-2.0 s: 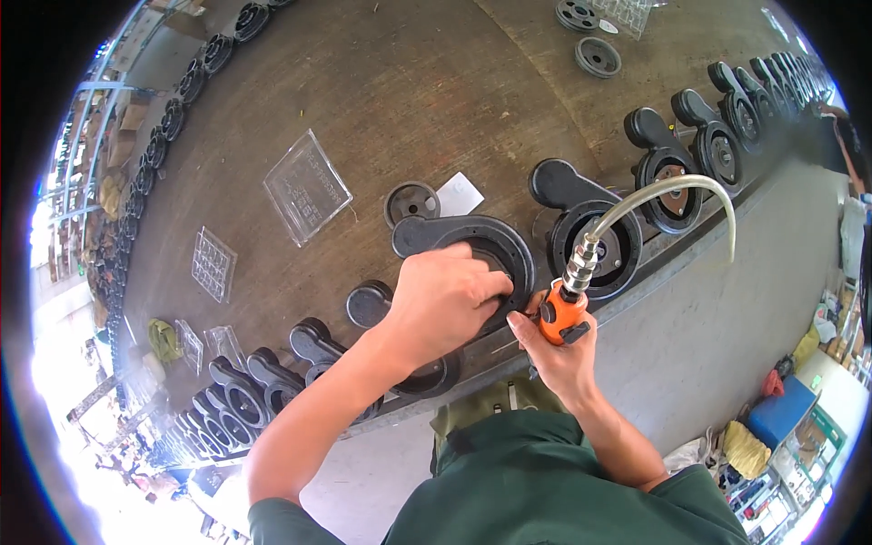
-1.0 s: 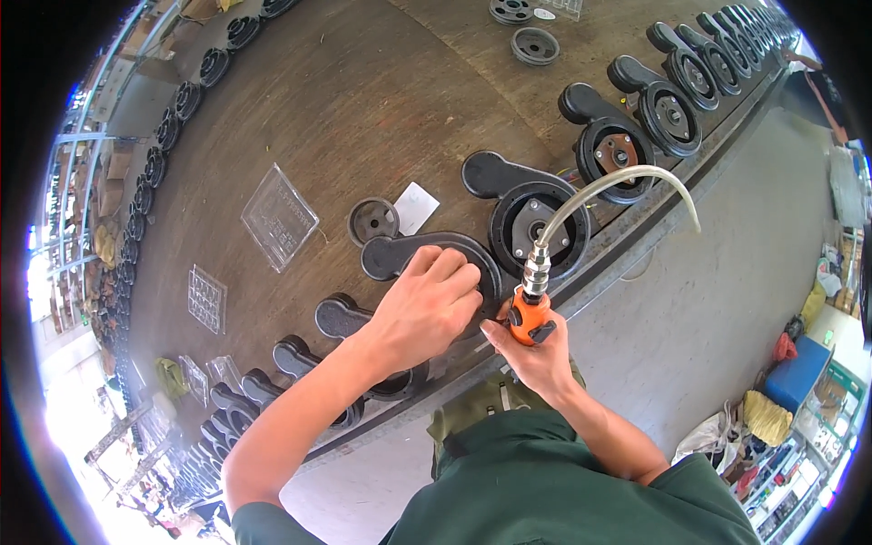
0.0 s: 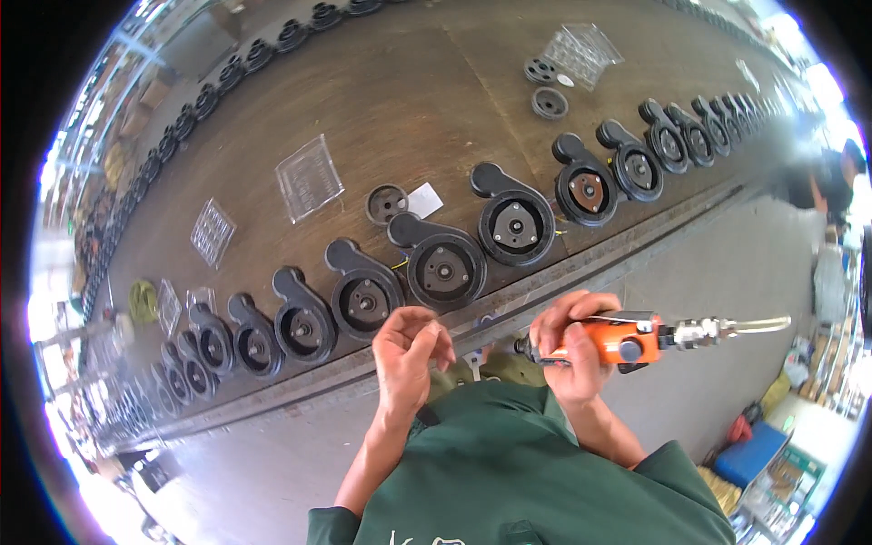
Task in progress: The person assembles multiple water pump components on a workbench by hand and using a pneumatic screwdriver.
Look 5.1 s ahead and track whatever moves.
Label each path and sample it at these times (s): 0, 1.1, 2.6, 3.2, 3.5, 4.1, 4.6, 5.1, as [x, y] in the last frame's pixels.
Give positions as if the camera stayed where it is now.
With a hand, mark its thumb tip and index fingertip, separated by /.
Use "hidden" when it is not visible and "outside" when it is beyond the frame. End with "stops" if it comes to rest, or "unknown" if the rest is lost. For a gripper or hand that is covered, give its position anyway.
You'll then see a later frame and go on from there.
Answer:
orange pneumatic screwdriver with air hose: [616, 341] [588, 360] [451, 244] [429, 247] [468, 206] [483, 204] [469, 201] [533, 237]
left hand: [432, 324]/[435, 320] [427, 335]/[441, 339] [447, 273]/[414, 257] [440, 275]/[413, 260] [439, 265]/[428, 258] [447, 271]/[426, 254] stops
right hand: [564, 333]/[577, 311] [557, 346]/[563, 318] [413, 266]/[409, 252] [396, 269]/[392, 259] [421, 223]/[413, 206] [440, 214]/[439, 199] [429, 215]/[425, 198] [491, 242]/[487, 221]

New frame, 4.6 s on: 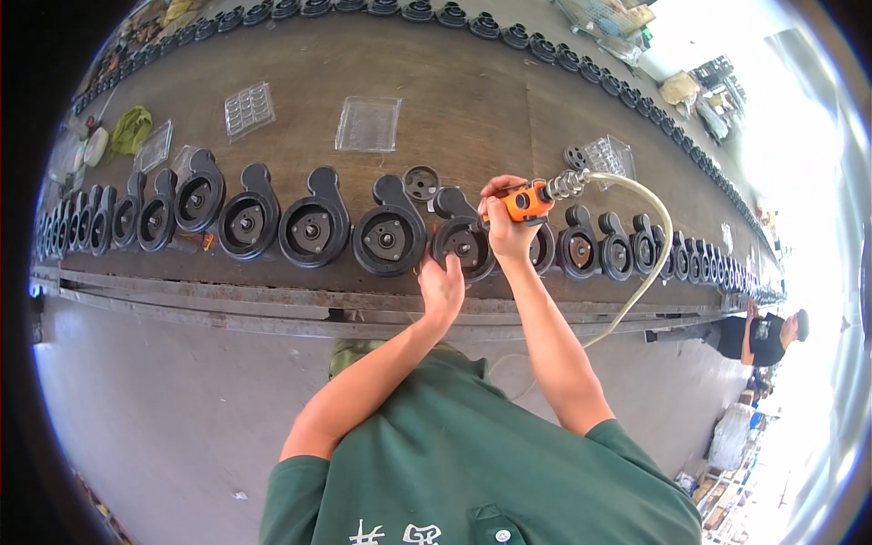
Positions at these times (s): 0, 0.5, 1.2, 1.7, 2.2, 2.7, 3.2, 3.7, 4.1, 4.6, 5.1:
orange pneumatic screwdriver with air hose: [525, 203] [552, 250] [545, 258] [537, 252] [637, 285] [640, 281] [630, 276] [617, 259] [601, 233] [591, 232] [597, 214]
left hand: [450, 255]/[434, 238] [452, 254]/[438, 238] [451, 255]/[436, 238] [454, 258]/[436, 240] [487, 282]/[485, 284] [501, 249]/[503, 226] [507, 252]/[509, 227] [510, 263]/[514, 228] [509, 263]/[512, 231] [501, 262]/[499, 245] [503, 261]/[498, 243]
right hand: [489, 197]/[495, 183] [519, 240]/[526, 224] [511, 246]/[519, 231] [498, 242]/[507, 228] [607, 268]/[619, 253] [619, 271]/[627, 259] [608, 265]/[613, 252] [594, 246]/[599, 234] [576, 219]/[583, 210] [565, 220]/[571, 212] [570, 204]/[574, 197]

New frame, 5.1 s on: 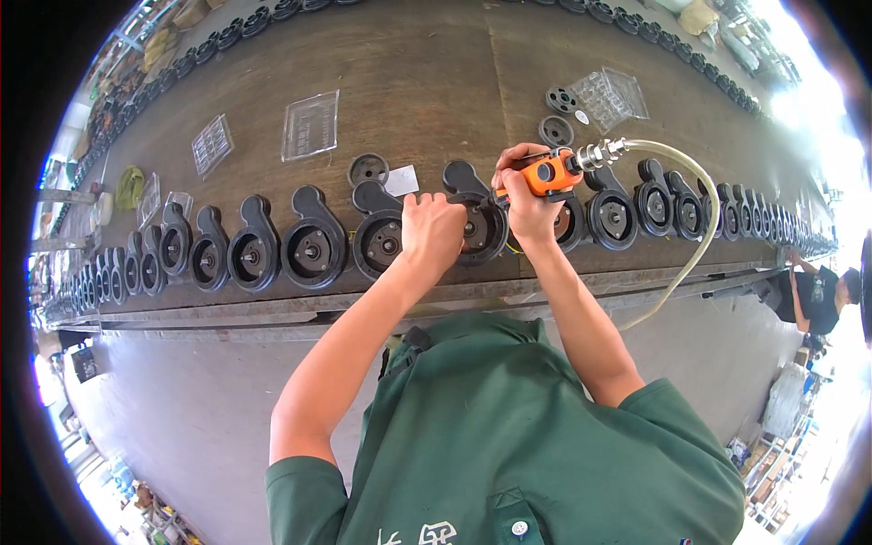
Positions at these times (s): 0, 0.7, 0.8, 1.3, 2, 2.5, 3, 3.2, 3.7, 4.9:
orange pneumatic screwdriver with air hose: [548, 174] [525, 174] [530, 181] [553, 213] [549, 211] [545, 215] [547, 207] [548, 207] [551, 209] [544, 218]
right hand: [505, 169]/[509, 158] [482, 175]/[484, 159] [488, 180]/[492, 163] [514, 208]/[515, 197] [506, 209]/[511, 190] [504, 216]/[508, 196] [505, 210]/[508, 189] [507, 210]/[511, 189] [509, 209]/[512, 189] [498, 219]/[505, 200]

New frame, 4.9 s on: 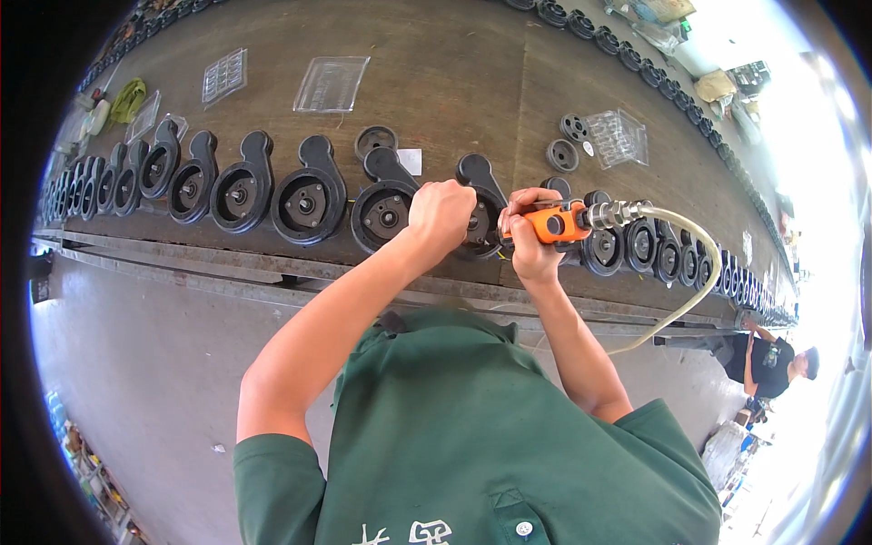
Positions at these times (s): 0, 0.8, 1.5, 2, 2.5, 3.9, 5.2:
orange pneumatic screwdriver with air hose: [555, 225] [549, 231] [553, 213] [530, 193] [508, 189] [548, 168] [566, 210]
left hand: [458, 228]/[456, 213] [463, 226]/[465, 206] [460, 230]/[453, 234] [459, 231]/[451, 223] [458, 228]/[448, 224] [458, 228]/[452, 225] [459, 227]/[456, 222]
right hand: [510, 216]/[522, 199] [508, 219]/[519, 204] [507, 202]/[516, 182] [484, 185]/[495, 169] [463, 189]/[470, 176] [511, 164]/[514, 152] [528, 204]/[530, 185]

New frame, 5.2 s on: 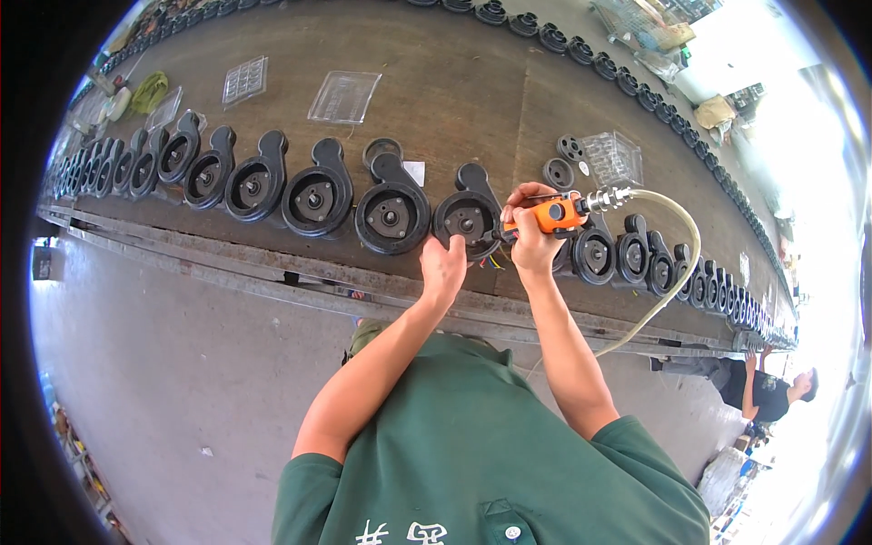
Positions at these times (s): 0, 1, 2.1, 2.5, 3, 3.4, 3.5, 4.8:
orange pneumatic screwdriver with air hose: [556, 214] [588, 244] [621, 253] [610, 239] [615, 226] [611, 222] [608, 218] [612, 245]
left hand: [457, 235]/[454, 231] [493, 265]/[498, 282] [520, 254]/[530, 224] [516, 250]/[519, 231] [517, 253]/[521, 232] [516, 252]/[520, 233] [516, 253]/[520, 233] [521, 246]/[519, 231]
right hand: [520, 208]/[522, 190] [554, 221]/[570, 205] [598, 235]/[610, 227] [587, 224]/[596, 216] [592, 209]/[603, 201] [587, 207]/[596, 202] [583, 202]/[590, 198] [584, 233]/[593, 224]

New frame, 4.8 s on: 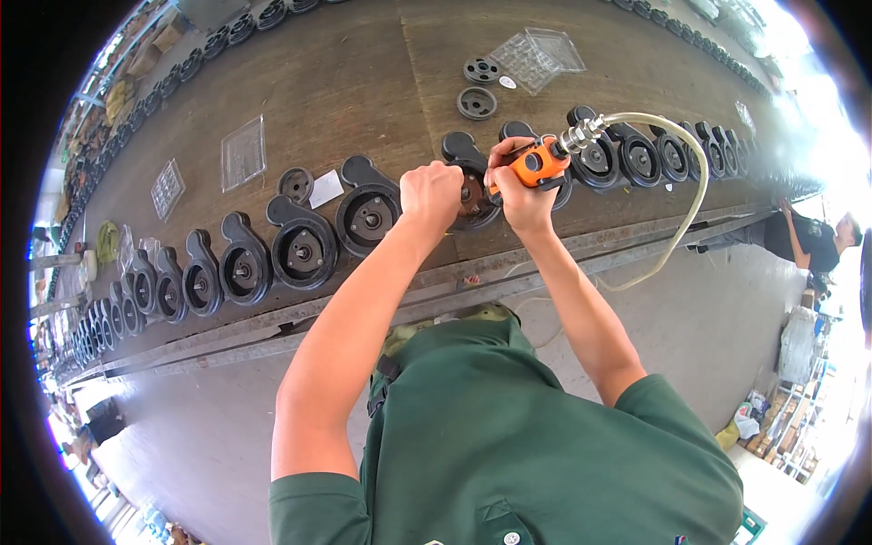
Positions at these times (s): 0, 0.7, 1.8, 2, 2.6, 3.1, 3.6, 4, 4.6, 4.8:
orange pneumatic screwdriver with air hose: [537, 163] [539, 166] [539, 164] [518, 147] [505, 142] [489, 151] [480, 148] [524, 129] stops
left hand: [457, 203]/[447, 189] [456, 204]/[447, 188] [484, 253]/[450, 220] [476, 239]/[447, 231] [456, 204]/[442, 199] stops
right hand: [495, 166]/[500, 152] [496, 168]/[500, 155] [491, 160]/[499, 143] [474, 149]/[480, 133] [464, 146]/[467, 135] [448, 158]/[452, 141] [441, 159]/[442, 145] [485, 129]/[489, 116] stops

